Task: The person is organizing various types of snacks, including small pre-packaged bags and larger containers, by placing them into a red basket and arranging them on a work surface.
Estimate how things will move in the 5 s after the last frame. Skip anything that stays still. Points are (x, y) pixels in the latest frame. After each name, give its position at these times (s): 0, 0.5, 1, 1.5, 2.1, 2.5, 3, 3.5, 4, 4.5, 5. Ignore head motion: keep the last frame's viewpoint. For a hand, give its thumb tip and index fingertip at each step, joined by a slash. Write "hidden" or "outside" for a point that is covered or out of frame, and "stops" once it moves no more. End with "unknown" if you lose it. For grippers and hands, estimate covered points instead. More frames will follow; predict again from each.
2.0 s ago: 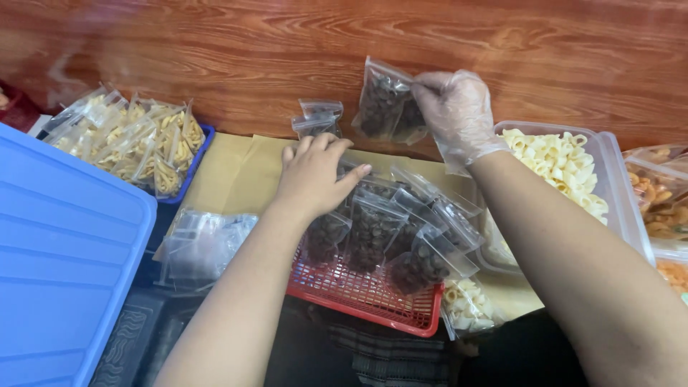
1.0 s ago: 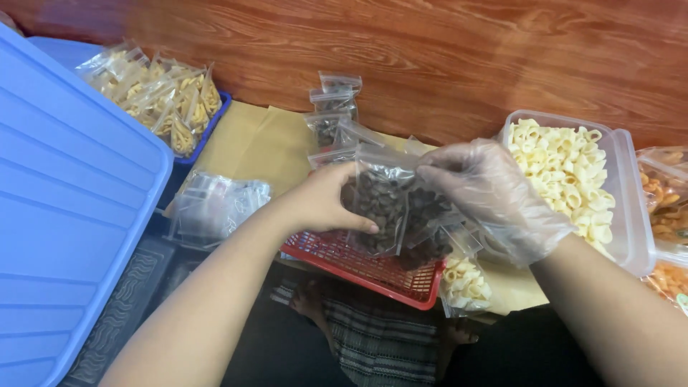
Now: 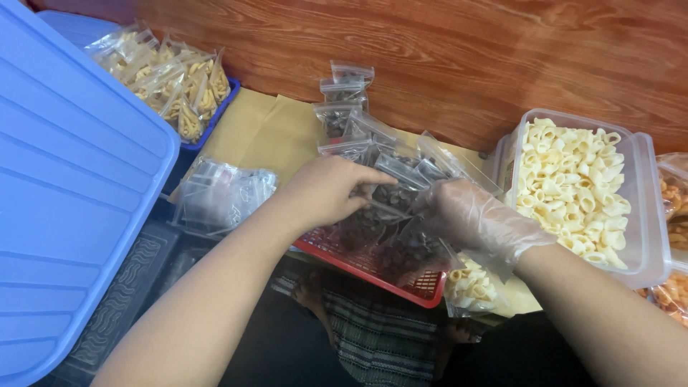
red plastic basket: (378, 236) (378, 236) (378, 236) (378, 236) (378, 233) (381, 234) (382, 233) (376, 214) (379, 173) (387, 172) (382, 169)
bunch of dark snack bags: (340, 112) (340, 112) (340, 112) (340, 112) (332, 107) (335, 105) (340, 100) (354, 68) (383, 54) (371, 158) (369, 172)
left hand: (364, 203)/(391, 179) (367, 209)/(387, 189) (374, 201)/(377, 165) (337, 124)/(337, 133) (308, 142)/(311, 152) (307, 159)/(308, 171) (316, 203)/(321, 193) (302, 186)/(312, 185) (310, 159)/(316, 157) (312, 146)/(313, 128) (359, 146)/(370, 119)
right hand: (425, 231)/(415, 223) (408, 232)/(408, 220) (398, 226)/(402, 214) (370, 126)/(374, 121) (339, 114)/(336, 96) (338, 111)/(341, 99) (352, 91)/(352, 95) (384, 52)/(384, 44) (427, 26)/(426, 22) (399, 137)/(399, 125) (384, 142)/(380, 135)

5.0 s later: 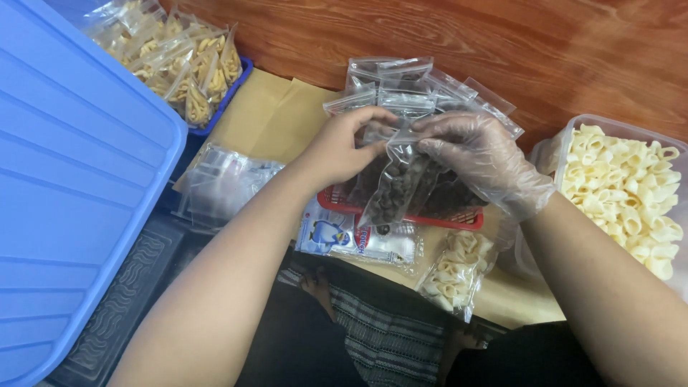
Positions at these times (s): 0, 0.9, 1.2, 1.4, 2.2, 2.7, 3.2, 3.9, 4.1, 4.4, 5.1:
zip bag of dark snacks: hidden hidden hidden (368, 76) (371, 18) (484, 165) (474, 182) (445, 189) (438, 187) (442, 181) (446, 186)
left hand: (384, 148)/(398, 118) (353, 101)/(352, 96) (328, 71)/(322, 66) (351, 64)/(349, 50) outside (494, 129)/(497, 122) (429, 176)/(426, 147) (384, 167)/(382, 161) (383, 180)/(390, 155) (391, 192)/(393, 143) (430, 186)/(449, 156)
right hand: (414, 146)/(409, 138) (434, 170)/(432, 159) (417, 183)/(417, 150) (418, 174)/(418, 133) (435, 153)/(449, 92) (471, 186)/(476, 132) (458, 199)/(477, 154) (440, 209)/(447, 168) (444, 197)/(452, 161) (479, 207)/(494, 144) (467, 179)/(453, 150)

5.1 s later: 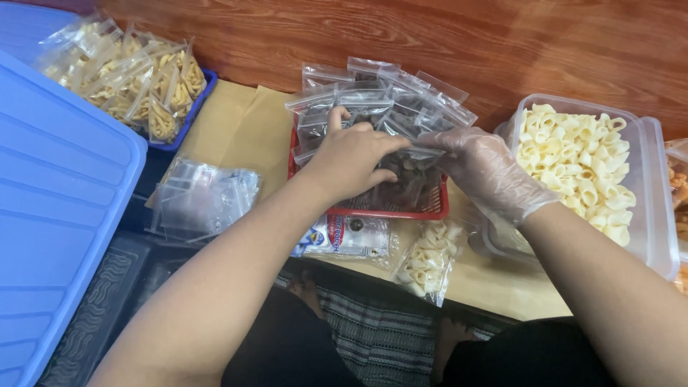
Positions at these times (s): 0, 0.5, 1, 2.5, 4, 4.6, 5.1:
zip bag of dark snacks: (409, 174) (396, 177) (393, 184) (394, 181) (389, 184) (391, 193) (399, 171)
left hand: (391, 176)/(407, 145) (362, 187)/(393, 127) (354, 188)/(392, 121) (356, 119)/(351, 114) (339, 164)/(335, 100) (323, 193)/(265, 134) (337, 190)/(296, 154)
right hand: (427, 165)/(411, 138) (411, 195)/(402, 134) (418, 200)/(424, 180) (405, 178)/(398, 141) (399, 173)/(398, 140) (414, 182)/(410, 153) (429, 145)/(429, 136)

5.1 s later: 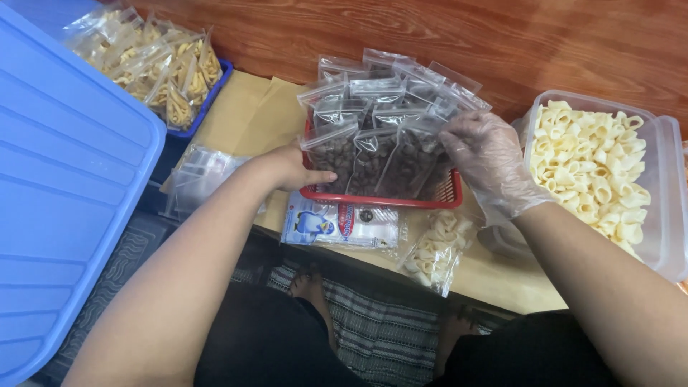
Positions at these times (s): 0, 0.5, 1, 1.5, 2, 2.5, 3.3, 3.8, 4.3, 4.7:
red plastic basket: (383, 151) (383, 151) (381, 150) (362, 156) (345, 149) (348, 145) (330, 134) (316, 124) stops
zip bag of dark snacks: (414, 159) (410, 165) (323, 120) stops
left hand: (349, 180)/(308, 145) (339, 195)/(312, 156) (320, 187)/(322, 154) (287, 171)/(293, 152) (269, 168)/(273, 143) (273, 167)/(272, 140) (253, 157)/(253, 128) (241, 149)/(241, 120) stops
right hand: (441, 138)/(442, 130) (428, 165)/(437, 111) (434, 216)/(449, 205) (421, 215)/(442, 203) (384, 262)/(391, 233) (379, 244)/(391, 243) (411, 228)/(424, 224) (372, 173)/(399, 157) (396, 168)/(407, 167) (399, 193)/(403, 189)

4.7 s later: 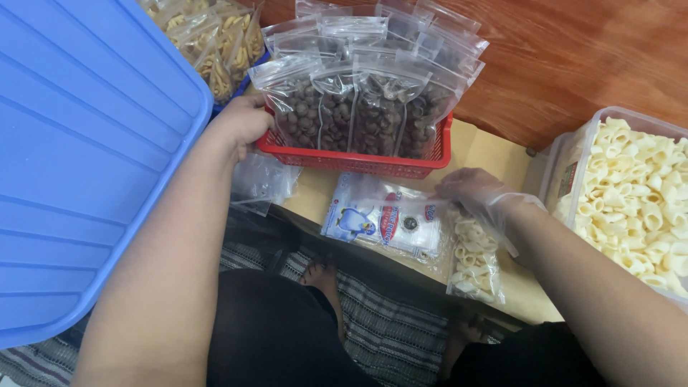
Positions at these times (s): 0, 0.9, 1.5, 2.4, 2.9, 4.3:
red plastic basket: (357, 114) (359, 121) (362, 120) (356, 116) (377, 114) (401, 127)
zip bag of dark snacks: hidden hidden hidden hidden (533, 63) (438, 149)
left hand: (280, 130)/(282, 102) (285, 133)/(289, 104) (286, 130)/(288, 102) (272, 129)/(278, 102) (289, 125)/(307, 97) (325, 117)/(332, 103)
right hand: (436, 194)/(439, 190) (442, 93)/(454, 75) (432, 78)/(439, 69) (455, 66)/(458, 73) (567, 65)/(565, 74) (467, 148)/(462, 139)

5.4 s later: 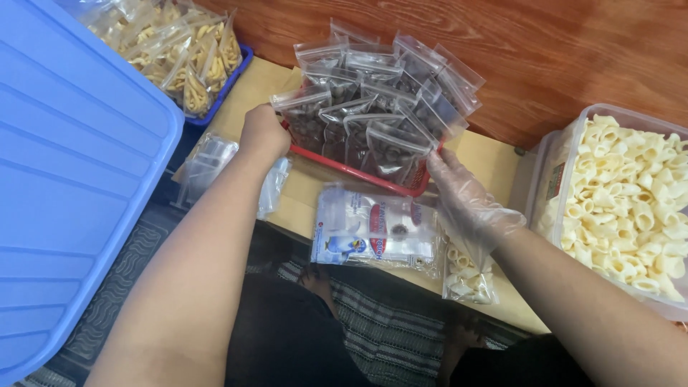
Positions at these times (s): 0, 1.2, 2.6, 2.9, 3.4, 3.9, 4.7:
red plastic basket: (368, 129) (286, 103) stops
zip bag of pale tube snacks: (468, 267) (468, 267) (489, 276) (520, 235) (500, 196) (470, 148) (408, 81)
left hand: (284, 135)/(280, 119) (243, 136)/(206, 106) (463, 212)/(457, 210) (479, 181)/(480, 179) (475, 118)/(470, 107) (440, 97)/(440, 101) (413, 137)/(375, 93)
right hand: (425, 145)/(436, 142) (328, 151)/(344, 122) (506, 226)/(504, 196) (508, 199)/(517, 154) (509, 147)/(510, 139) (496, 115)/(486, 119) (441, 77)/(435, 87)

